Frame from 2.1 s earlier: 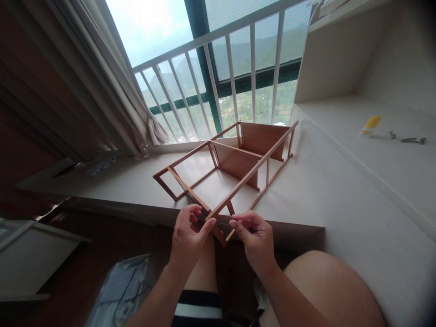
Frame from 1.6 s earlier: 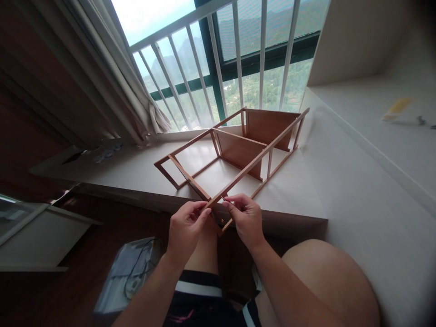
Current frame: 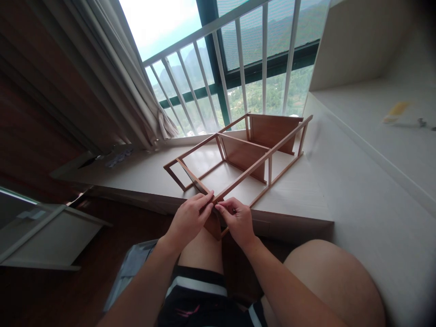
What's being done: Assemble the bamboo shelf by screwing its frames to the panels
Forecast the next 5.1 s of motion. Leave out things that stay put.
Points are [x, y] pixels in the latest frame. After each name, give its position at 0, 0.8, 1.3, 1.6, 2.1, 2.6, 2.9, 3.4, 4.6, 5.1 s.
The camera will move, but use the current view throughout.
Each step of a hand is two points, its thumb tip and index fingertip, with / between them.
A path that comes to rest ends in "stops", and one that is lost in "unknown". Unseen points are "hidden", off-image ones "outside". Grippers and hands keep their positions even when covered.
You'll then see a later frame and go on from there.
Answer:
left hand: [212, 204]/[216, 192] [209, 205]/[213, 191] [212, 205]/[214, 191] [212, 207]/[216, 194] [216, 212]/[222, 194] [217, 210]/[222, 193] [217, 210]/[223, 193] [217, 212]/[222, 193] [222, 206]/[223, 193] [222, 205]/[224, 193]
right hand: [218, 207]/[220, 208] [218, 204]/[218, 208] [219, 207]/[217, 207] [219, 206]/[218, 209] [224, 203]/[227, 214] [226, 207]/[228, 208] [226, 207]/[225, 204] [224, 204]/[228, 216] [234, 208]/[229, 208] [228, 205]/[224, 206]

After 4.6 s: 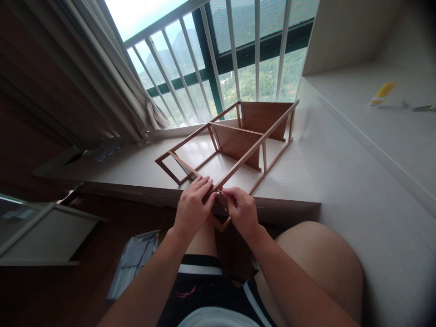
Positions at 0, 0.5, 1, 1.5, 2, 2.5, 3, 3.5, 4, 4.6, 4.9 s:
right hand: [226, 194]/[221, 195] [220, 192]/[217, 193] [223, 198]/[223, 194] [222, 193]/[224, 197] [222, 191]/[222, 197] [224, 194]/[222, 196] [225, 194]/[221, 194] [223, 192]/[222, 196] [219, 193]/[220, 200] [224, 199]/[222, 197] [229, 200]/[229, 199]

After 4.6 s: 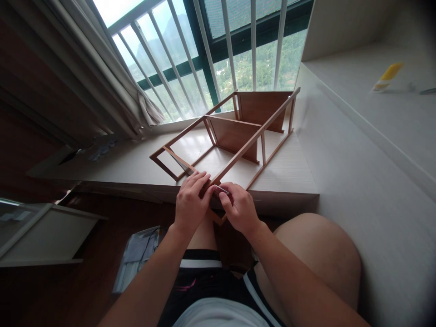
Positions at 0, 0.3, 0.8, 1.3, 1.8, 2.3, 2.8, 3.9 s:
left hand: [213, 187]/[212, 177] [213, 186]/[212, 176] [212, 187]/[212, 176] [212, 187]/[212, 176] [213, 187]/[212, 176] [209, 189]/[211, 176] [177, 191]/[184, 186] [199, 202]/[199, 198]
right hand: [221, 194]/[218, 192] [226, 195]/[226, 195] [229, 190]/[228, 198] [225, 193]/[222, 190] [230, 189]/[224, 193] [229, 191]/[229, 187] [229, 195]/[230, 189] [227, 197]/[226, 195]

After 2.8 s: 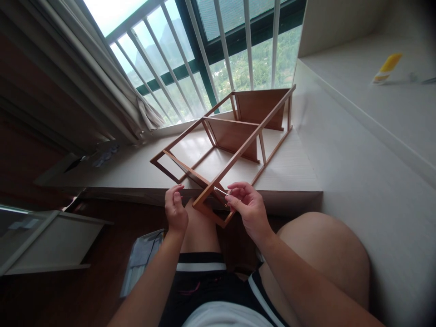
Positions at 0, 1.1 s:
left hand: [177, 195]/[184, 189] [200, 204]/[200, 200]

